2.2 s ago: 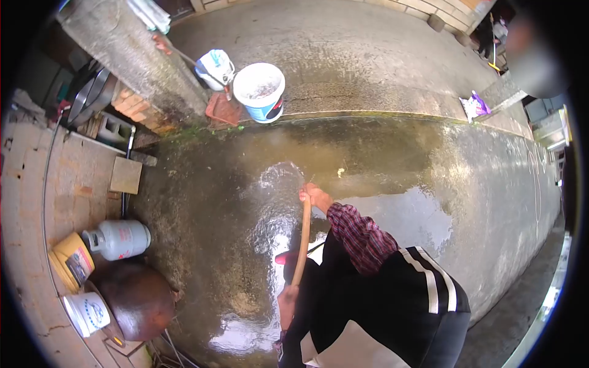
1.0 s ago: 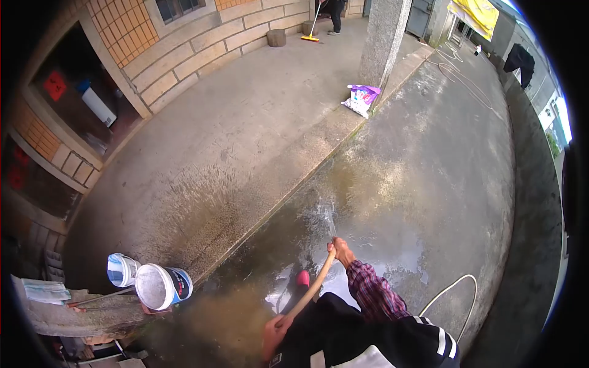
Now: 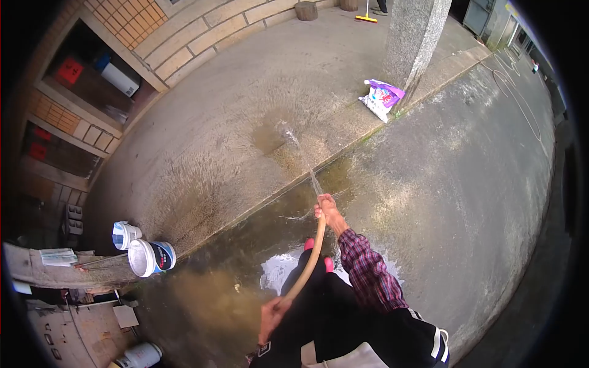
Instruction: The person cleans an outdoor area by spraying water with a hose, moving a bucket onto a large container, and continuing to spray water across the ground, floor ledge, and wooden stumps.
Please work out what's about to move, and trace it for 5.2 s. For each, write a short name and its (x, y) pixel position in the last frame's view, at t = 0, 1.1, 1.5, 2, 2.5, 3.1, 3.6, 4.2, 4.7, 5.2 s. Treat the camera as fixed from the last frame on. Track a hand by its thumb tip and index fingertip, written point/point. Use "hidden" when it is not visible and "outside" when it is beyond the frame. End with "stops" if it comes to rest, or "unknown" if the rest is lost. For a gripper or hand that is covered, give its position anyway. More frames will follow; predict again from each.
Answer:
tan water hose: (313, 258) (396, 159) (412, 179) (441, 211) (478, 215) (521, 180) (522, 150) (535, 141) (538, 118) (537, 91)
left hand: (291, 303)/(292, 306) (407, 200)/(404, 200) (440, 206)/(439, 211) (459, 234)/(456, 238) (483, 233)/(480, 235) (526, 187)/(524, 190) (526, 151)/(524, 152) (539, 141)/(537, 143) (540, 119)/(539, 120) (539, 93)/(538, 93)
right hand: (320, 196)/(321, 197) (362, 113)/(362, 115) (358, 143)/(359, 144) (408, 168)/(409, 169) (475, 183)/(474, 185) (518, 160)/(517, 161) (518, 141)/(518, 142) (531, 134)/(530, 134) (534, 109)/(534, 109) (533, 82)/(533, 82)

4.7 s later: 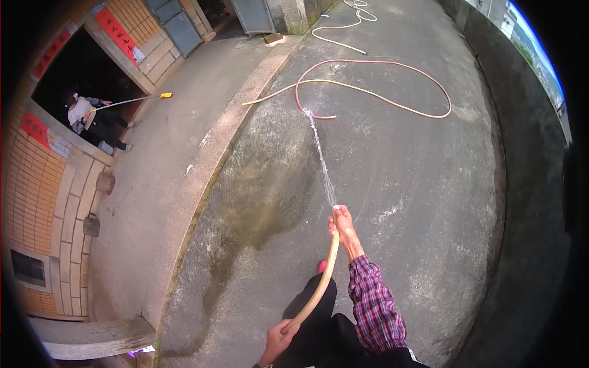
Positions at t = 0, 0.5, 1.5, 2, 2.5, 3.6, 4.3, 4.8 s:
tan water hose: (322, 285) (341, 96) (316, 49) (312, 52) (307, 74) (298, 70) (301, 80) (311, 81)
left hand: (297, 327)/(296, 324) (333, 120)/(331, 126) (317, 57)/(317, 61) (322, 57)/(320, 63) (327, 107)/(326, 110) (313, 102)/(315, 106) (318, 103)/(321, 106) (316, 107)/(317, 110)
right hand: (335, 210)/(335, 210) (335, 58)/(334, 59) (304, 36)/(305, 37) (290, 38)/(290, 38) (279, 38)/(280, 39) (276, 48)/(278, 49) (274, 66)/(275, 66) (302, 58)/(303, 59)

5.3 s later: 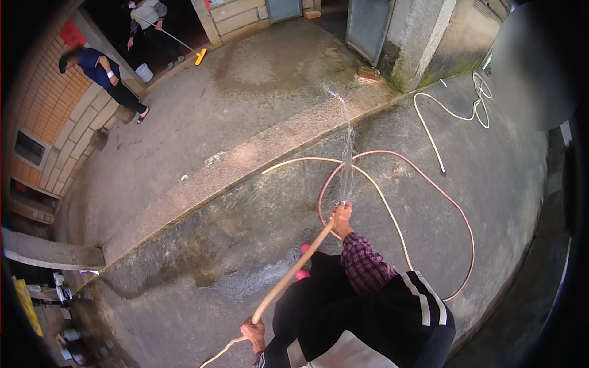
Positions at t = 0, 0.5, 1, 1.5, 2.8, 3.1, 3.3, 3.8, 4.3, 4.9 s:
tan water hose: (294, 270) (296, 270) (292, 271) (292, 276) (288, 287) (278, 274) (273, 267) (251, 255) (233, 260) (222, 267)
left hand: (258, 317)/(256, 321) (258, 315)/(256, 318) (257, 314)/(255, 318) (256, 315)/(254, 318) (257, 330)/(255, 332) (253, 323)/(251, 327) (247, 317)/(245, 322) (227, 306)/(227, 312) (210, 308)/(211, 314) (204, 313)/(204, 316)
right hand: (342, 202)/(342, 203) (348, 202)/(348, 203) (350, 206)/(351, 207) (359, 213)/(360, 213) (332, 207)/(333, 209) (317, 188)/(317, 190) (314, 182)/(315, 183) (288, 175)/(289, 176) (264, 187)/(264, 187) (252, 191)/(252, 192)

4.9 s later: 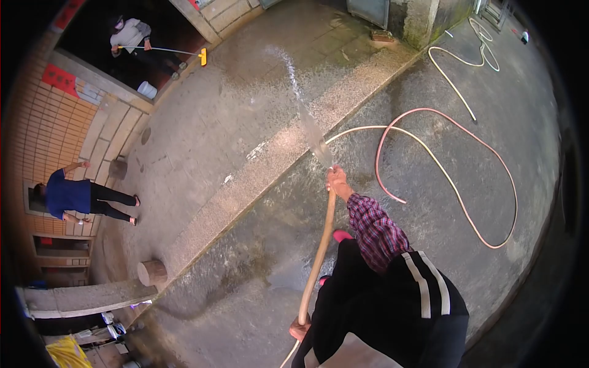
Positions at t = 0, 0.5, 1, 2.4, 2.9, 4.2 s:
tan water hose: (318, 258) (322, 265) (313, 274) (308, 238) (307, 242) (218, 286)
left hand: (307, 315)/(307, 317) (300, 315)/(300, 321) (296, 327)/(296, 330) (298, 307)/(300, 314) (300, 310)/(302, 322) (225, 342)/(234, 352)
right hand: (330, 168)/(329, 169) (364, 185)/(364, 186) (331, 199)/(330, 203) (313, 144)/(316, 144) (307, 148)/(310, 149) (197, 208)/(199, 207)

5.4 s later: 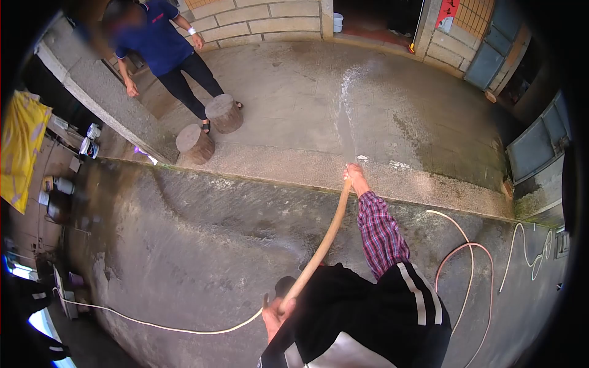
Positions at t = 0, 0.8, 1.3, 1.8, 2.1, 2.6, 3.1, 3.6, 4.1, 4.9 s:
tan water hose: (323, 248) (288, 275) (288, 276) (303, 285) (326, 298) (313, 306) (277, 302) (232, 295) (183, 281) (124, 240)
left hand: (295, 300)/(289, 313) (234, 308)/(230, 317) (232, 319)/(230, 327) (257, 331)/(250, 339) (279, 332)/(269, 340) (282, 344)/(272, 351) (240, 340)/(235, 350) (182, 320)/(181, 326) (144, 305)/(146, 315) (104, 263)/(105, 271)
right hand: (345, 163)/(344, 165) (363, 222)/(360, 223) (355, 219)/(353, 219) (357, 224)/(356, 222) (389, 253)/(390, 253) (365, 246)/(365, 247) (316, 233)/(317, 234) (281, 232)/(280, 233) (213, 222)/(214, 223) (154, 194)/(154, 196)

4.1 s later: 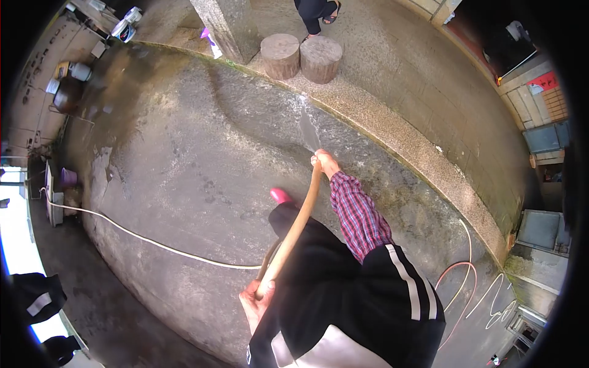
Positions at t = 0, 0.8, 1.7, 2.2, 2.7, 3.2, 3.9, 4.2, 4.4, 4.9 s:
tan water hose: (295, 229) (189, 146) (193, 59) (212, 28) (227, 16) (233, 6) (243, 14) (246, 12) (248, 15) (245, 27)
left hand: (273, 282)/(270, 295) (151, 184)/(151, 198) (141, 78)/(139, 86) (167, 36)/(163, 43) (185, 23)/(182, 30) (190, 21)/(187, 28) (196, 25)/(191, 33) (197, 25)/(192, 33) (198, 25)/(193, 33) (196, 31)/(192, 38)
right hand: (320, 153)/(322, 155) (243, 91)/(242, 93) (267, 31)/(269, 32) (274, 9)/(275, 10) outside/(272, 0) outside (304, 0)/(304, 2) outside (313, 3)/(313, 5) (307, 19)/(307, 20)

